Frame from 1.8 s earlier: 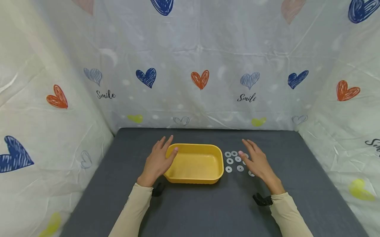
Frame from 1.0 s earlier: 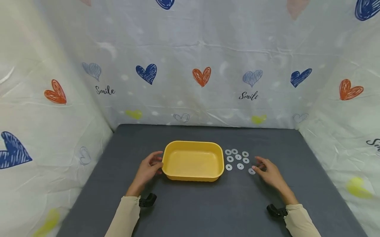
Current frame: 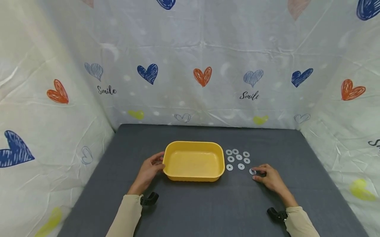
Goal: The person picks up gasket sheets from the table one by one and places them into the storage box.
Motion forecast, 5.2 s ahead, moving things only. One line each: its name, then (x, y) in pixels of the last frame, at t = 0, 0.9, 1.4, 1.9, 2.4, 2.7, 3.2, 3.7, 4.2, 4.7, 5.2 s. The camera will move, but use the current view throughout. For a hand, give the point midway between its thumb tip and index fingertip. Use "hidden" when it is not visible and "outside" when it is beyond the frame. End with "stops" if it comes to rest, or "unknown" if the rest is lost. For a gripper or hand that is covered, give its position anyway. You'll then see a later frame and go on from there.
silver metal ring gasket: (252, 172) (253, 173) (252, 172) (242, 163) (232, 156) (225, 152) (207, 150) (195, 148) (184, 148) (179, 151) (179, 153)
right hand: (240, 171) (240, 171) (239, 169) (230, 161) (220, 152) (214, 149) (197, 146) (185, 145) (176, 146) (170, 148) (170, 150)

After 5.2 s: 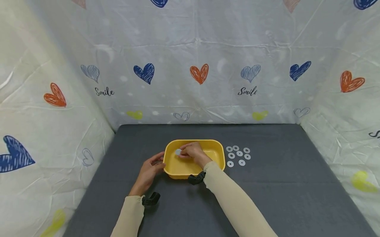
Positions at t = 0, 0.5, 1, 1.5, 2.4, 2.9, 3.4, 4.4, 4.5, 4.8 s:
right hand: (170, 149) (168, 151) (170, 151) (173, 149) (194, 152) (214, 151) (226, 153) (237, 147) stops

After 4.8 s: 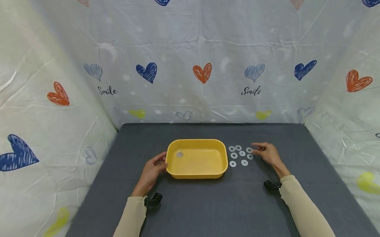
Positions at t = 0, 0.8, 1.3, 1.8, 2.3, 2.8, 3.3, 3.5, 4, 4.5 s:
silver metal ring gasket: (249, 150) (249, 150) (249, 150) (252, 150) (253, 149) (250, 148) (245, 149) (241, 149) (234, 151) (225, 151)
right hand: (239, 146) (238, 148) (238, 149) (241, 148) (242, 146) (239, 145) (233, 147) (230, 147) (222, 148) (213, 148)

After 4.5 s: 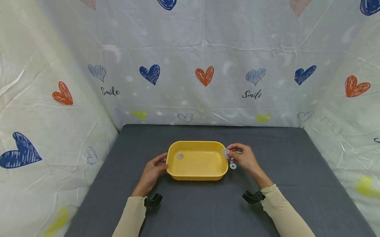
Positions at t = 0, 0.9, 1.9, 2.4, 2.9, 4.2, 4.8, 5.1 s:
silver metal ring gasket: (226, 153) (206, 152) (193, 149) (189, 150) (190, 154) (187, 156) stops
right hand: (214, 150) (196, 149) (183, 147) (180, 148) (180, 150) (181, 150) (189, 150) (198, 148)

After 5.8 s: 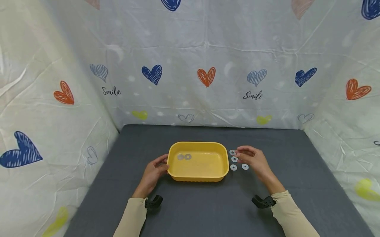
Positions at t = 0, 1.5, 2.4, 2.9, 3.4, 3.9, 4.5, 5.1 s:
silver metal ring gasket: (251, 160) (251, 160) (251, 160) (251, 160) (253, 162) (254, 162) (249, 162) (241, 159)
right hand: (224, 150) (241, 155) (239, 158) (238, 159) (240, 160) (241, 159) (236, 158) (229, 155)

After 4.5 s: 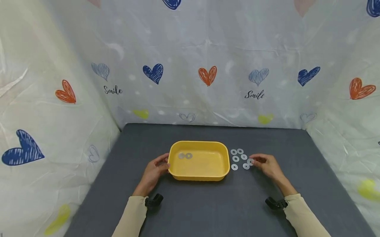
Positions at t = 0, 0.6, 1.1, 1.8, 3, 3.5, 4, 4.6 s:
silver metal ring gasket: (251, 162) (242, 159) (233, 150) (218, 146) (198, 149) (197, 153) stops
right hand: (238, 158) (230, 154) (222, 146) (207, 143) (188, 146) (187, 149) stops

